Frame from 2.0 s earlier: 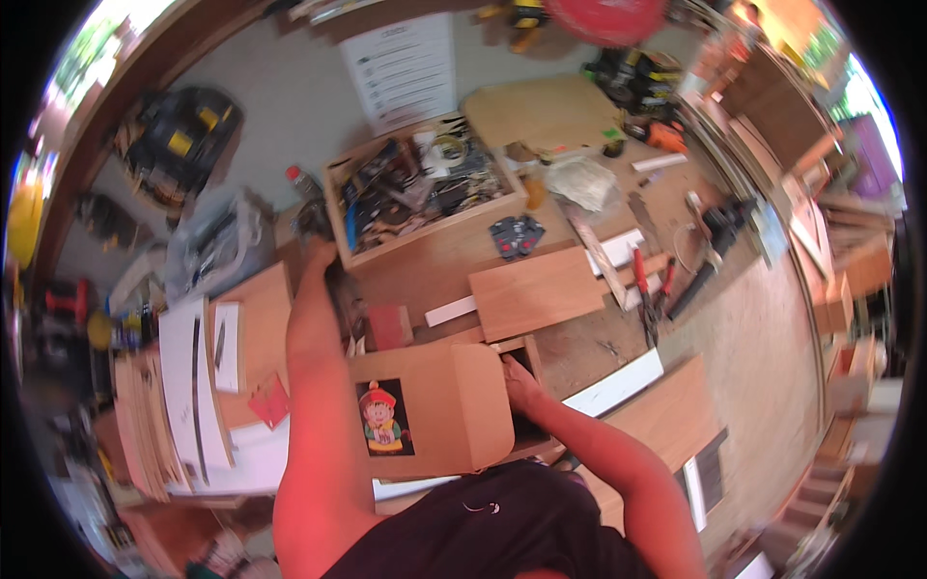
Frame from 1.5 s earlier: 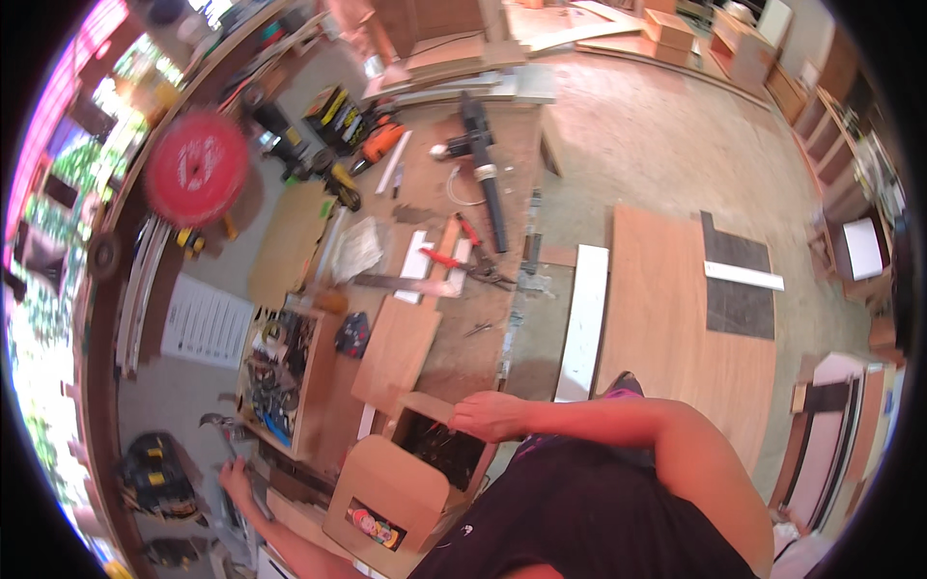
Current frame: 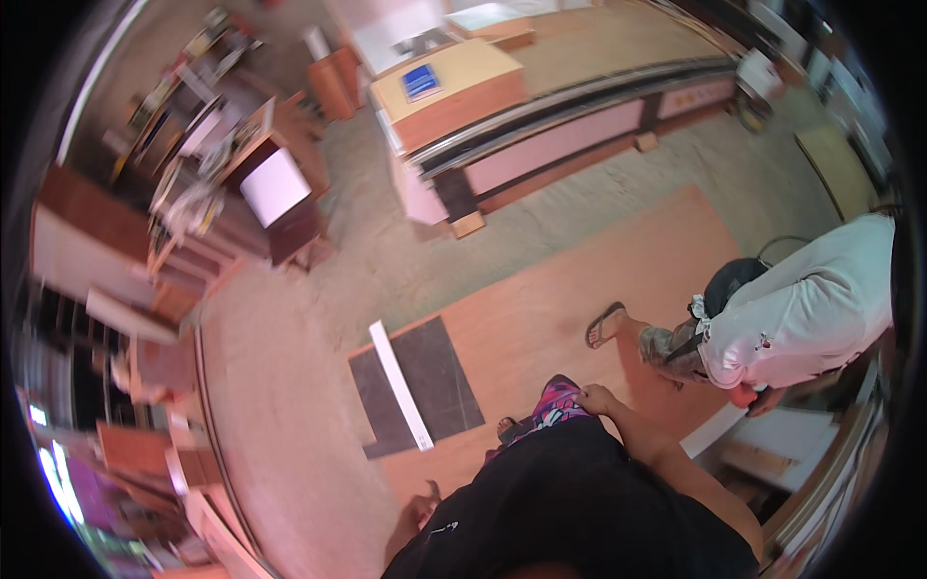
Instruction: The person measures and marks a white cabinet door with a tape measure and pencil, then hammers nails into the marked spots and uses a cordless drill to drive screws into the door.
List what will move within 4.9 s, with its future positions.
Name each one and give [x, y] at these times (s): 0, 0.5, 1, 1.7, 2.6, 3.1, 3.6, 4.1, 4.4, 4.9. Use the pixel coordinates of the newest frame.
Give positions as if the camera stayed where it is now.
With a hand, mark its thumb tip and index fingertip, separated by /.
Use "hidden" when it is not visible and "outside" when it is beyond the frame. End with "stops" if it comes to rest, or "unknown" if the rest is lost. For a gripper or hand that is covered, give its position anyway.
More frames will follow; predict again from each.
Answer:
claw hammer with gray handle: [430, 499] [431, 266] [593, 179] [712, 123] [810, 121] [794, 126] [814, 101] [805, 88] [799, 85] [796, 55]
left hand: [433, 497]/[436, 502] [440, 266]/[437, 277] [575, 188]/[566, 185] [714, 126]/[710, 126] [812, 124]/[808, 123] [795, 125]/[793, 126] [817, 104]/[814, 103] [807, 90]/[806, 90] [802, 87]/[801, 87] [798, 56]/[797, 57]
right hand: [572, 400]/[583, 402] [624, 305]/[626, 310] [688, 297]/[685, 299] [777, 215]/[775, 217] [823, 203]/[821, 202] [845, 159]/[844, 160] [841, 149]/[841, 149] [838, 115]/[837, 115] [831, 105]/[831, 103] [817, 89]/[817, 90]

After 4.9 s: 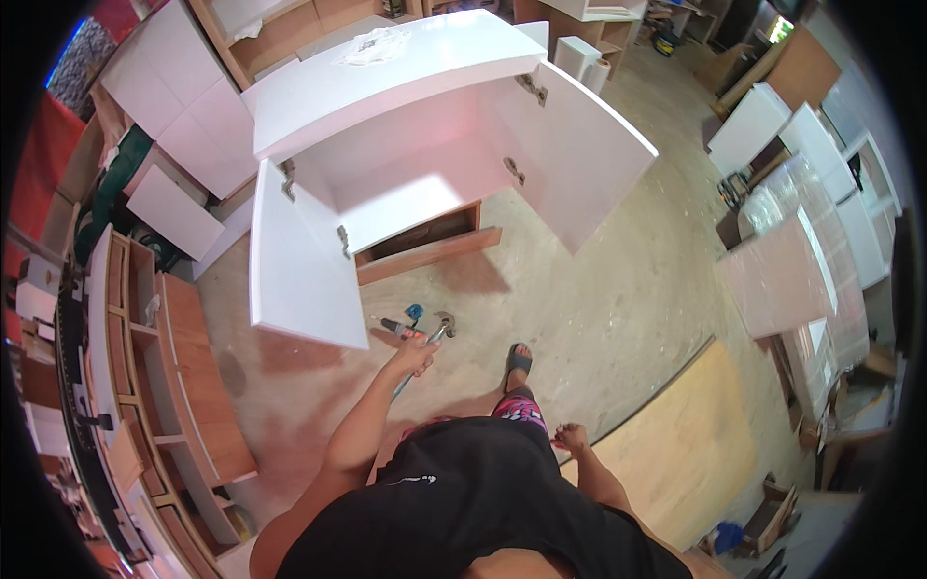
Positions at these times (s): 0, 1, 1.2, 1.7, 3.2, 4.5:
claw hammer with gray handle: [426, 346] [469, 167] [469, 163] [471, 165] [473, 162] [488, 152]
left hand: [439, 343]/[438, 346] [464, 160]/[472, 165] [460, 160]/[472, 164] [466, 159]/[476, 164] [470, 156]/[480, 161] [488, 147]/[493, 151]
right hand: [557, 427]/[556, 430] [511, 143]/[510, 141] [510, 132]/[507, 129] stops

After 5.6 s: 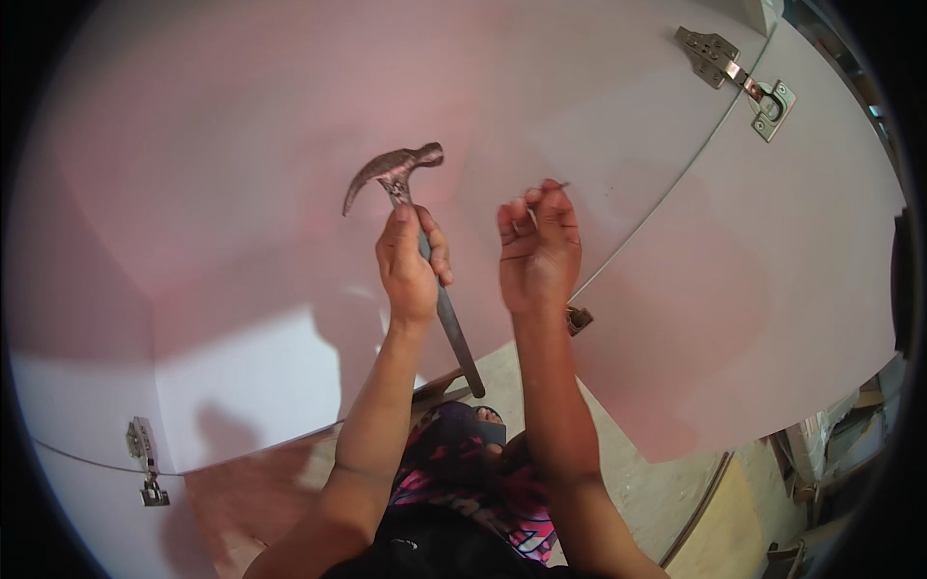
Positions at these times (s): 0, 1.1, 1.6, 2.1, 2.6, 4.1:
claw hammer with gray handle: [423, 253] [448, 277] [448, 277] [453, 278] [458, 279] [481, 204]
small metal nail: [555, 190] [495, 92] [496, 95] stops
left hand: [398, 206]/[430, 227] [422, 233]/[455, 252] [424, 236]/[457, 254] [430, 238]/[463, 256] [437, 238]/[470, 256] [454, 149]/[469, 144]
right hand: [561, 192]/[552, 184] [504, 94]/[501, 94] stops

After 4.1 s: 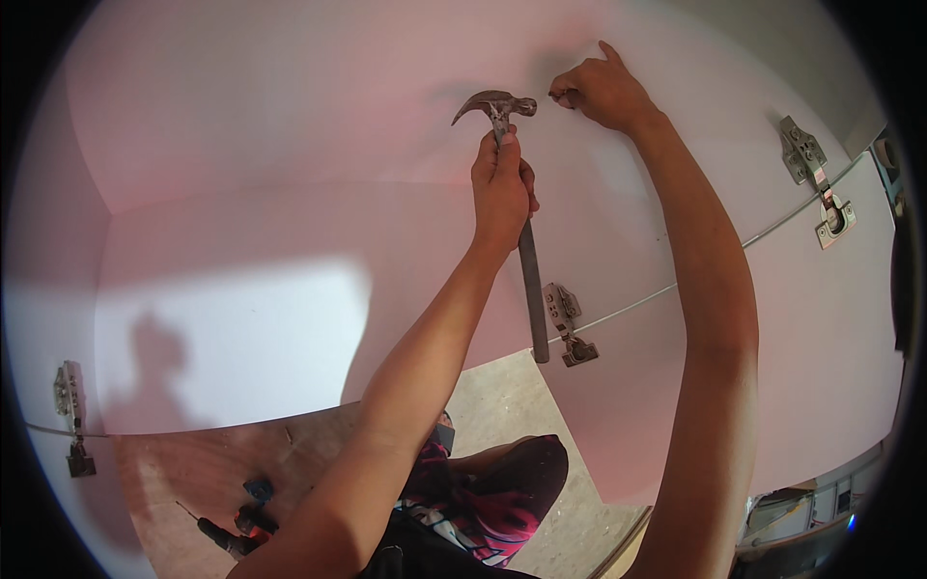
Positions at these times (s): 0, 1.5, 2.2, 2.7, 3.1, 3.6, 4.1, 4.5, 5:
claw hammer with gray handle: [517, 203] [535, 189] [522, 216] [231, 357] [225, 378] [213, 390] [210, 400] [201, 531] [198, 538]
small metal nail: [559, 96] [558, 97] [577, 108] [563, 106] [281, 107] [240, 189] [217, 259] [181, 258] [72, 102]
left hand: [509, 133]/[522, 133] [530, 117]/[537, 130] [497, 134]/[505, 148] [229, 309]/[254, 294] [213, 325]/[236, 310] [192, 345]/[213, 320] [187, 355]/[192, 315] [195, 512]/[154, 448] [194, 529]/[143, 475]
right hand: [576, 95]/[566, 97] [571, 96]/[563, 102] [558, 103]/[558, 101] [564, 103]/[564, 102] [283, 99]/[289, 104] [219, 238]/[214, 230] [220, 249]/[219, 246] [178, 248]/[176, 248] [81, 93]/[77, 96]

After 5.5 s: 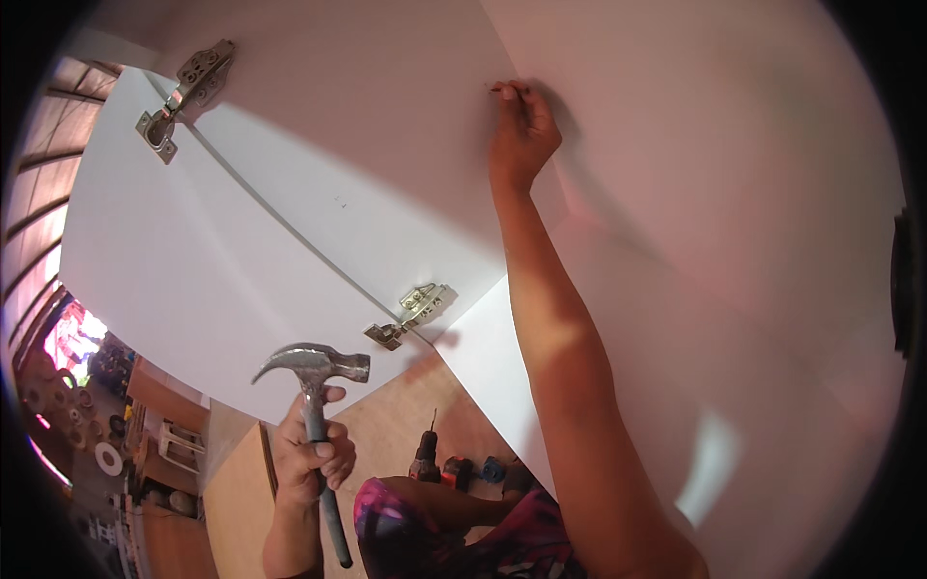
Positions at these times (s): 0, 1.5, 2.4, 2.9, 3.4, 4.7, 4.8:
claw hammer with gray handle: [319, 437] [447, 96] [465, 101] [490, 110] [500, 108] [249, 457] [252, 455]
small metal nail: [498, 90] [495, 94] [497, 97] hidden hidden [361, 185] [367, 187]
left hand: [330, 447]/[333, 388] [470, 108]/[478, 69] [479, 114]/[489, 79] [484, 118]/[513, 82] [482, 114]/[510, 78] [259, 452]/[243, 411] [262, 451]/[248, 409]
right hand: [508, 87]/[505, 87] [497, 94]/[498, 92] [496, 94]/[498, 92] [496, 96]/[498, 92] [495, 92]/[497, 95] [354, 188]/[358, 179] [364, 192]/[364, 180]

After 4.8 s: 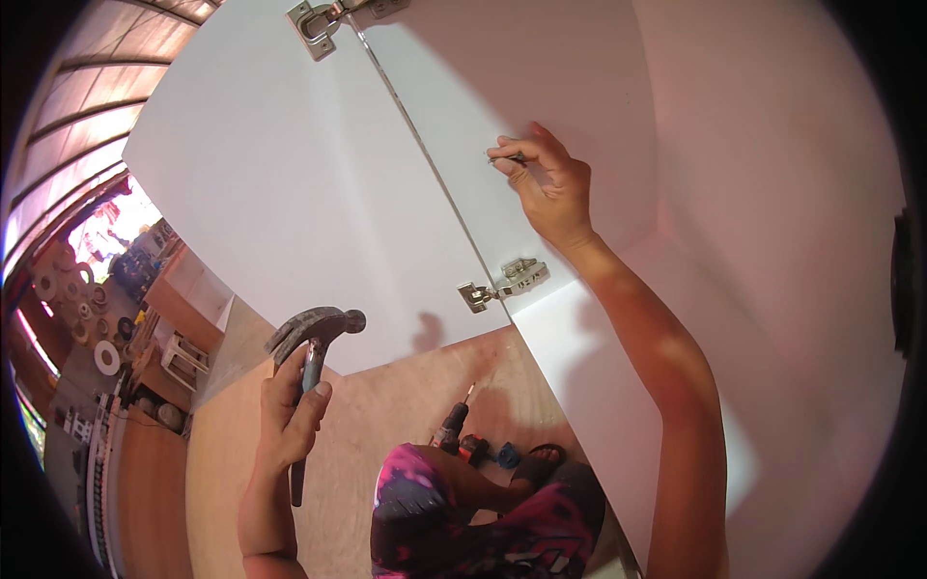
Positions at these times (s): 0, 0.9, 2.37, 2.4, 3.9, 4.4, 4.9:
claw hammer with gray handle: [309, 388] [315, 378] [400, 328] [411, 322] [464, 422] [293, 470] [362, 539]
small metal nail: [507, 159] [507, 165] [500, 191] [498, 191] [503, 176] [359, 403] [416, 540]
left hand: [323, 387]/[316, 341] [333, 376]/[324, 331] [409, 340]/[410, 285] [414, 334]/[418, 279] [441, 415]/[456, 366] [306, 461]/[302, 453] [404, 549]/[380, 528]
right hand: [501, 163]/[507, 153] [508, 168]/[507, 161] [508, 175]/[491, 169] [508, 175]/[491, 169] [510, 174]/[493, 169] [390, 393]/[382, 387] [420, 550]/[430, 533]

